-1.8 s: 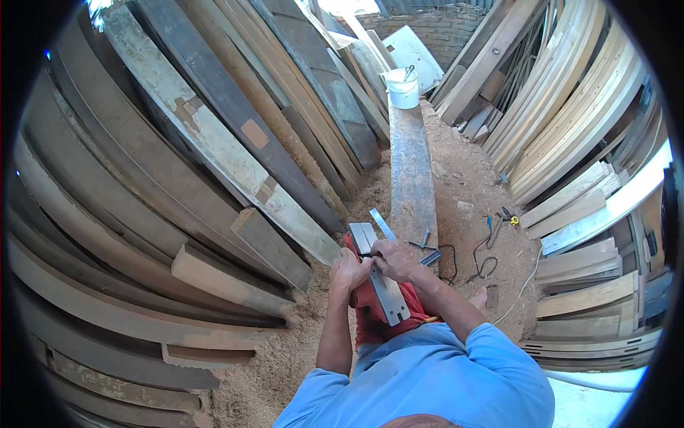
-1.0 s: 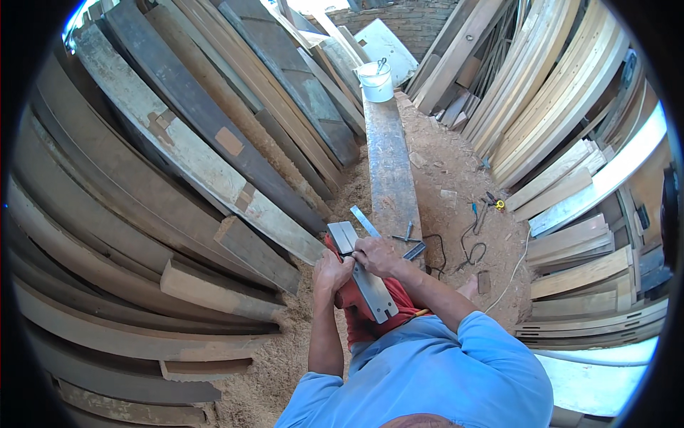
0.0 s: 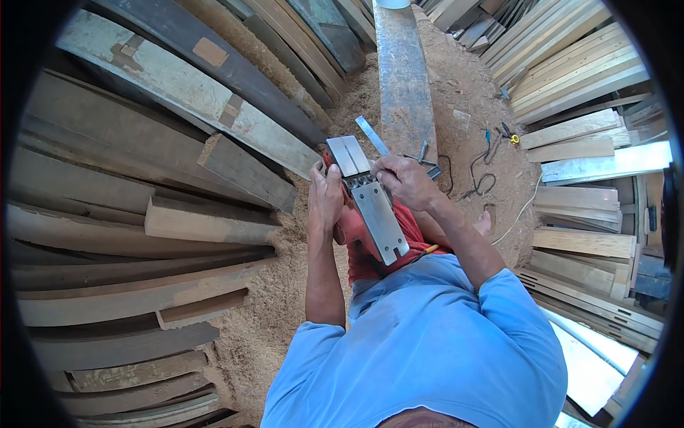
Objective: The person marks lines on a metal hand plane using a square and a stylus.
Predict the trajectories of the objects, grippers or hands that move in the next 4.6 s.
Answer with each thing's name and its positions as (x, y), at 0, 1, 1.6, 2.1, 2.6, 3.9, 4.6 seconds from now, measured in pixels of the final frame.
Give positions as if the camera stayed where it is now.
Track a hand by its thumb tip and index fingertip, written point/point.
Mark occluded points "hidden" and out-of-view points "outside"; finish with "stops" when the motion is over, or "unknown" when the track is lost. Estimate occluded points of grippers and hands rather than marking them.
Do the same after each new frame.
right hand: (378, 175)/(378, 173) (363, 186)/(360, 179) (352, 182)/(362, 178) stops

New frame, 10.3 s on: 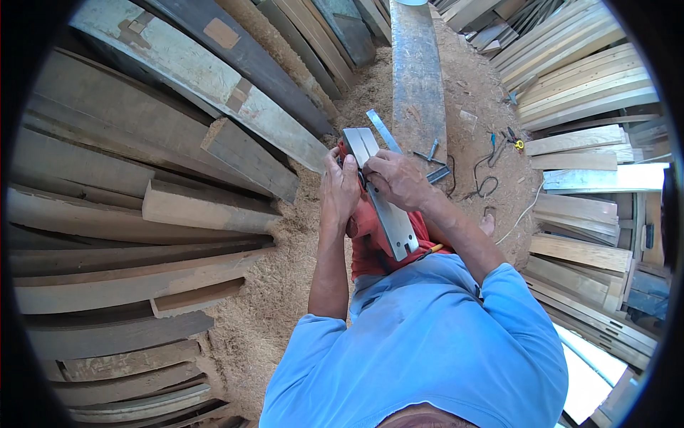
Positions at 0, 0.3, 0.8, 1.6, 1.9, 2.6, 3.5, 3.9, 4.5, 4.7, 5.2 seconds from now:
right hand: (371, 177)/(372, 172) (370, 176)/(371, 171) (369, 175)/(371, 170) (370, 175)/(372, 170) (371, 175)/(371, 170) (370, 175)/(371, 170) (389, 163)/(389, 160) (386, 173)/(387, 167) (385, 170)/(386, 166) (378, 174)/(379, 170) (374, 174)/(376, 168)

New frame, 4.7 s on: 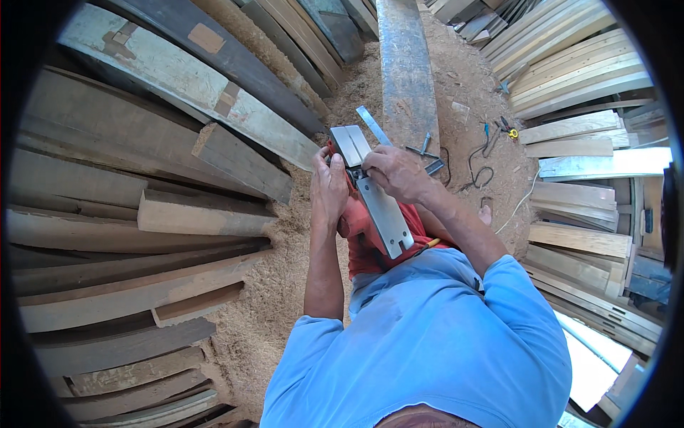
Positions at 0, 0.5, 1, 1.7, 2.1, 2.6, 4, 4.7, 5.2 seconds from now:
steel try square with black handle: (382, 136) (382, 136) (382, 136) (382, 136) (382, 136) (392, 135) (465, 170) (392, 298) (375, 291)
left hand: (334, 153)/(327, 149) (333, 154)/(328, 149) (334, 153)/(328, 150) (334, 155)/(326, 150) (341, 174)/(318, 155) (340, 177)/(319, 154) (322, 152)/(323, 147) (339, 169)/(321, 145) (335, 160)/(326, 145)
right hand: (370, 171)/(371, 167) (366, 171)/(368, 165) (359, 175)/(362, 169) (363, 172)/(363, 165) (417, 168)/(421, 161) (390, 158)/(398, 149) (428, 123)/(435, 125) (364, 240)/(363, 253) (355, 246)/(356, 259)

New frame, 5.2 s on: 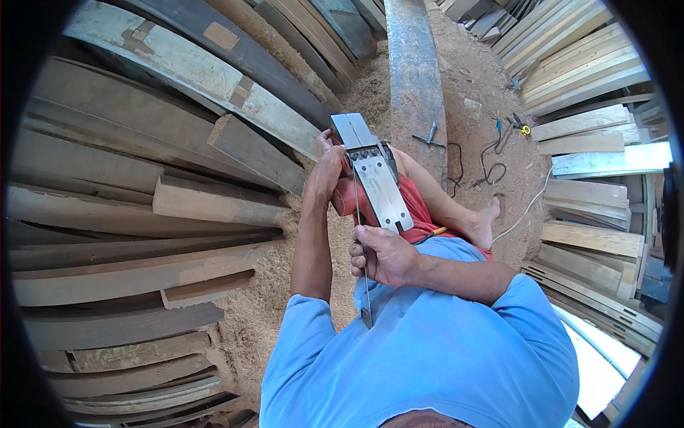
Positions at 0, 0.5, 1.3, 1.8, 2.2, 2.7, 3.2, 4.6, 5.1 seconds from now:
right hand: (357, 226)/(358, 239) (360, 220)/(357, 233) (367, 210)/(363, 226) (366, 208)/(364, 223) (365, 205)/(363, 220) (366, 205)/(362, 220) (366, 202)/(360, 218) stops

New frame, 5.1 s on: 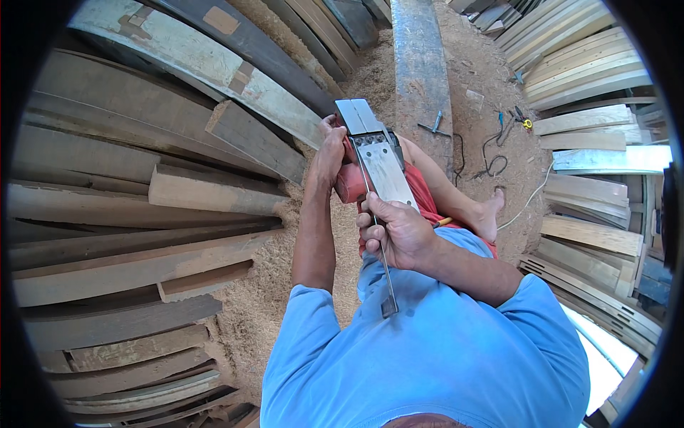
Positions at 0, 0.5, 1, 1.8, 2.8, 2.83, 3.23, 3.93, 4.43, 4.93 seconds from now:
steel try square with black handle: (379, 234) (385, 240) (445, 164) (435, 157) (438, 160) (438, 160) (444, 152) (436, 162) (434, 157) (434, 156)
left hand: (344, 129)/(339, 118) (342, 129)/(338, 119) (349, 145)/(328, 127) (353, 142)/(334, 125) (347, 137)/(333, 123) (347, 137)/(334, 123) (349, 144)/(332, 125) (351, 148)/(333, 124) (349, 145)/(332, 123) (347, 142)/(333, 123)
right hand: (372, 193)/(365, 208) (379, 193)/(371, 207) (447, 169)/(437, 143) (452, 165)/(431, 142) (449, 167)/(432, 144) (450, 168)/(433, 145) (457, 160)/(442, 138) (448, 169)/(435, 148) (444, 166)/(432, 148) (441, 164)/(432, 147)

